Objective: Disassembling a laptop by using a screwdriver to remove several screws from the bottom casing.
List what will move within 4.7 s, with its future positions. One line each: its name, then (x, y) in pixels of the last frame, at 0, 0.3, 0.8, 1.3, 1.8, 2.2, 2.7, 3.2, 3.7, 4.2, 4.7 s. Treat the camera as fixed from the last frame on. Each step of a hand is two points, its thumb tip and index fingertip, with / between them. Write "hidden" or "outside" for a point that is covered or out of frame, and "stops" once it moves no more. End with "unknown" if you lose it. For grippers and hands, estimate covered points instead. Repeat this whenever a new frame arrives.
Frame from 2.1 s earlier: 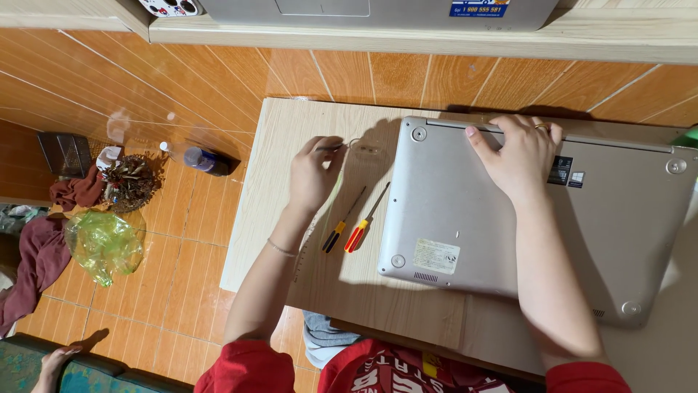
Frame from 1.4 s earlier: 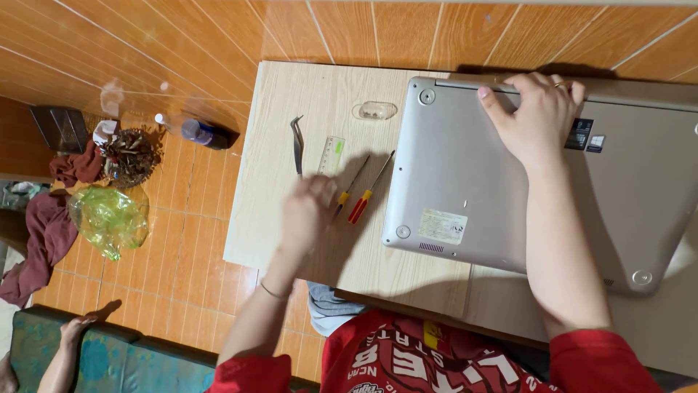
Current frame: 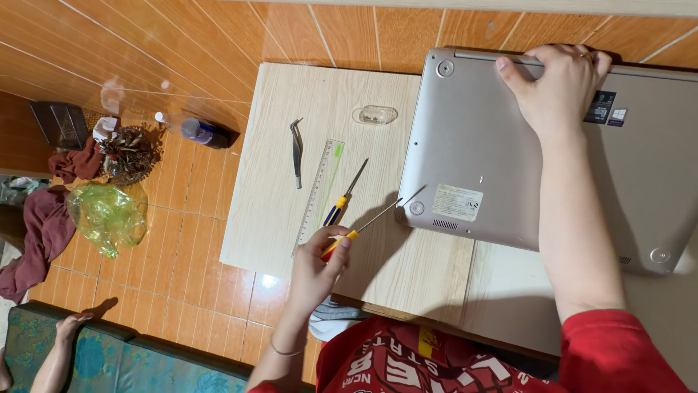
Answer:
red and yellow screwdriver: (351, 236) (356, 237) (368, 232) (393, 230) hidden hidden hidden hidden hidden hidden hidden
left hand: (348, 241)/(350, 237) (350, 250)/(352, 236) (353, 253)/(362, 233) (380, 259)/(386, 253) (384, 240)/(405, 216) (401, 234)/(374, 250) (403, 233)/(379, 213) (415, 226)/(382, 221) (409, 240)/(385, 253) (386, 233)/(381, 223) (404, 249)/(410, 231)

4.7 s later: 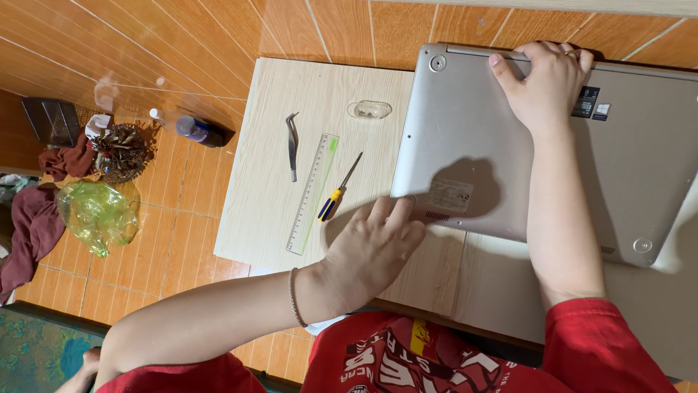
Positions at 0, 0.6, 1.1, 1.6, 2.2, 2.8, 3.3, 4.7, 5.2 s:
red and yellow screwdriver: hidden hidden hidden hidden hidden (361, 221) (350, 203) (381, 194) (381, 194)
curved metal tweezers: (292, 145) (292, 145) (292, 145) (292, 145) (292, 145) (292, 145) (292, 145) (292, 134) (327, 145)
left hand: (398, 240)/(405, 223) (386, 230)/(380, 228) (390, 223)/(384, 216) (402, 221)/(378, 232) (395, 241)/(400, 223) (362, 210)/(346, 207) (356, 211)/(348, 203) (303, 138)/(300, 121) (345, 147)/(341, 141)

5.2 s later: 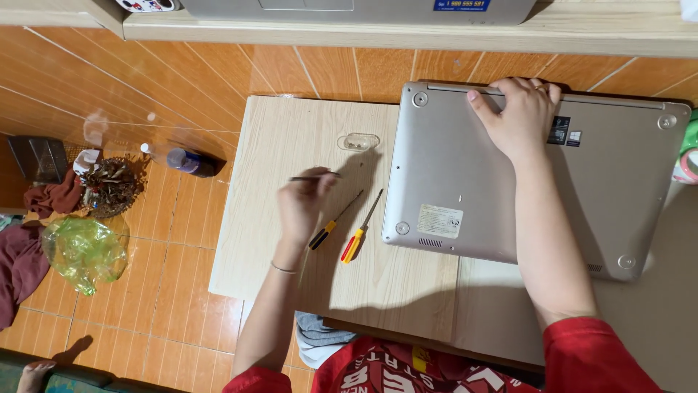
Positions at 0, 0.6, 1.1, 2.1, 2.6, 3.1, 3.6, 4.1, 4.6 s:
curved metal tweezers: (314, 177) (337, 167) (325, 165) (320, 142) (312, 183) (317, 190) stops
tiny screw: (361, 164) (359, 163) (345, 169) hidden hidden hidden hidden hidden hidden
left hand: (332, 177)/(329, 171) (351, 164)/(342, 168) (339, 166)/(332, 166) (340, 140)/(333, 144) (315, 187)/(314, 183) (407, 254)/(399, 228) (447, 261)/(449, 234) (434, 259)/(445, 229) (433, 206)/(417, 162)
right hand: (471, 97)/(494, 97) (471, 97)/(493, 98) (469, 98)/(493, 98) (470, 97)/(492, 98) (470, 97)/(493, 97) (470, 100)/(489, 97) (530, 125)/(539, 117) (606, 232)/(644, 226) (634, 176)/(630, 186)

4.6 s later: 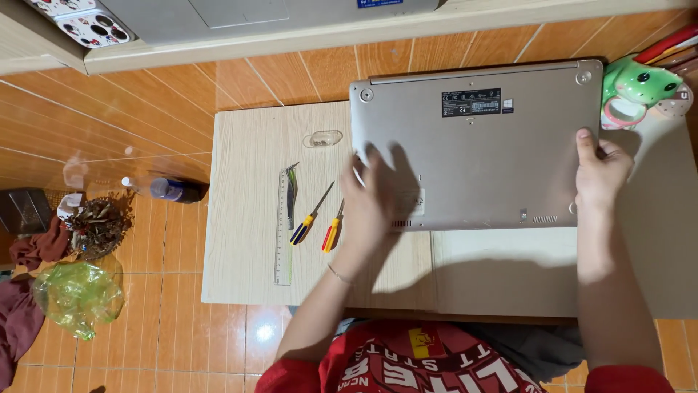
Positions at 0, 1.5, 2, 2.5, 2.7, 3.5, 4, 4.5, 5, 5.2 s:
silver laptop: (476, 147) (453, 201) (450, 198) (446, 194) (448, 195) (447, 202) (444, 201) (444, 234) stops
round black object with teal rim: hidden (440, 67) (440, 67) (440, 67) (440, 67) (440, 67) (438, 90) (436, 110) (431, 117) (434, 118)
left hand: (394, 189)/(371, 149) (388, 299)/(386, 320) (389, 302)/(386, 322) (386, 300)/(384, 322) (388, 297)/(382, 314) (380, 181)/(379, 176) (377, 177)/(382, 182) (379, 209)/(384, 213) (375, 213)/(381, 218) (375, 219)/(366, 231)
right hand: (582, 131)/(580, 141) (425, 99)/(441, 83) (417, 103)/(436, 81) (403, 209)/(412, 159) (403, 218)/(408, 168) (492, 63)/(484, 56) (420, 79)/(425, 84) (432, 101)/(433, 105) (429, 112)/(431, 117) (427, 122)/(433, 98)

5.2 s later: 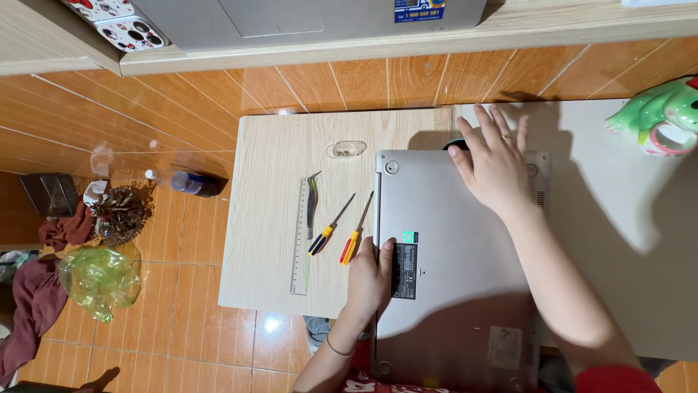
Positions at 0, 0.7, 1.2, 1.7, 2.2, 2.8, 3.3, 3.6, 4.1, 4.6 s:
red and yellow screwdriver: (356, 237) (356, 237) (350, 241) (324, 165) (340, 158) hidden hidden hidden hidden hidden
left hand: (391, 243)/(380, 254) (325, 242)/(320, 234) (346, 250)/(341, 234) (334, 172)/(333, 160) (336, 172)/(345, 154) (369, 155)/(360, 160) (367, 142)/(362, 147) (372, 151)/(374, 143) (372, 151)/(374, 145) (381, 140)/(375, 148)
right hand: (451, 150)/(458, 125) (578, 150)/(545, 146) (543, 168)/(524, 138) (530, 170)/(525, 143) (532, 172)/(518, 135) (530, 171)/(513, 134) stops

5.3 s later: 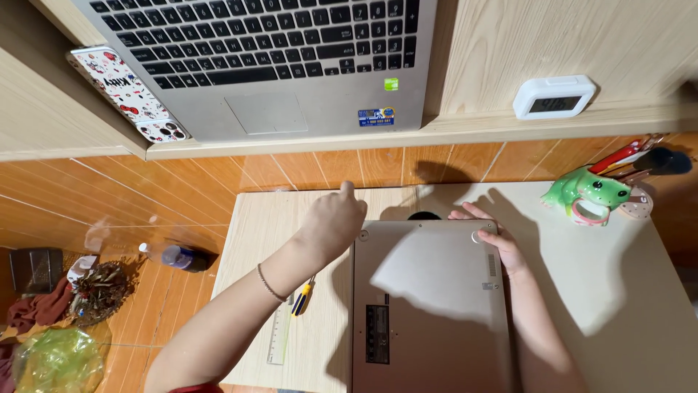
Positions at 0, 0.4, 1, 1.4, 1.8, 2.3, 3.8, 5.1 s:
left hand: (352, 217)/(352, 215) (351, 214)/(352, 211) (352, 203)/(345, 208) (347, 206)/(343, 212) (345, 209)/(343, 214) (349, 210)/(338, 215) (320, 276)/(311, 263) (338, 291)/(325, 277)

